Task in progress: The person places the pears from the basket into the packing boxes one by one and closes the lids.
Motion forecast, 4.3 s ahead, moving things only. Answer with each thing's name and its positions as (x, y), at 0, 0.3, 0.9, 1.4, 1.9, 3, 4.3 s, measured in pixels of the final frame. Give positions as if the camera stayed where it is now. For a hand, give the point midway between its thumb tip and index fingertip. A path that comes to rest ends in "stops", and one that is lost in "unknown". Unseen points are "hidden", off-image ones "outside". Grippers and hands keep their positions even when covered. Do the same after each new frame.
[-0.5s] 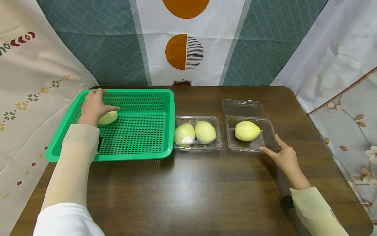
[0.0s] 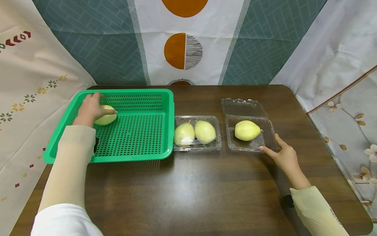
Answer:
round pale yellow pear: (105, 115) (105, 115) (105, 115) (106, 115) (105, 115) (108, 113) (113, 110)
left hand: (107, 104) (104, 107) (101, 111) (102, 114) (102, 114) (106, 113) (111, 109)

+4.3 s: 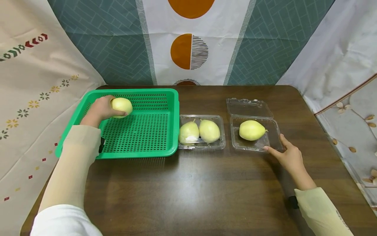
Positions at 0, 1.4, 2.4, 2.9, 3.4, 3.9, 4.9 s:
round pale yellow pear: (121, 108) (127, 101) (140, 96) (147, 91) (153, 86) (161, 81) (180, 77)
left hand: (119, 107) (125, 101) (139, 96) (146, 91) (151, 85) (160, 81) (179, 77)

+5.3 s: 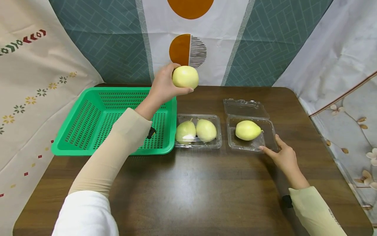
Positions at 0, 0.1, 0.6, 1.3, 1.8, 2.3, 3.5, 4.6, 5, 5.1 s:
round pale yellow pear: (185, 78) (187, 79) (201, 83) (215, 89) (233, 98) (242, 107) (258, 125) (268, 136) stops
left hand: (185, 79) (187, 79) (201, 84) (215, 90) (232, 98) (241, 108) (258, 125) (267, 135) stops

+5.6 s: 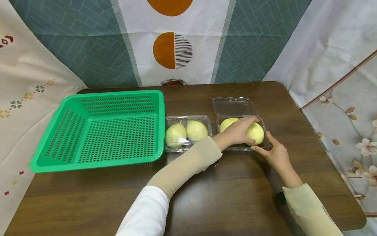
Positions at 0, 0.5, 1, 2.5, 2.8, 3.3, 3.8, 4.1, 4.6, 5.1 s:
left hand: (256, 131) (254, 131) (252, 129) (222, 103) (215, 101) (212, 97) (211, 97) unknown
right hand: (259, 139) (260, 139) (260, 139) (268, 114) (266, 111) (266, 107) (266, 108) (266, 108) (267, 106) (267, 104)

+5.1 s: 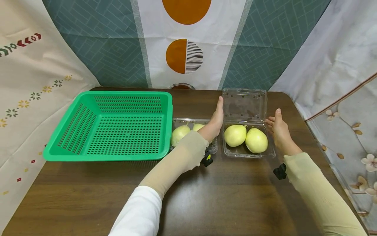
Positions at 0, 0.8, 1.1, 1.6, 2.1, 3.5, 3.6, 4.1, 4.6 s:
clear plastic clamshell box: (247, 133) (248, 133) (249, 133) (250, 136) (251, 137) stops
left hand: (220, 100) (220, 99) (223, 99) (224, 102) (225, 102) (228, 110) (228, 111) (227, 114) (227, 119)
right hand: (273, 113) (276, 110) (277, 110) (279, 110) (278, 111) (280, 114) (281, 115) (284, 118) (287, 127)

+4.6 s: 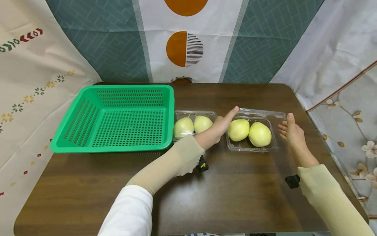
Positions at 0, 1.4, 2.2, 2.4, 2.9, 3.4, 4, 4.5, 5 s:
left hand: (228, 112) (228, 132) (232, 142) (234, 145) stops
right hand: (286, 118) (279, 137) (277, 140) (276, 141) (273, 143) (271, 144) stops

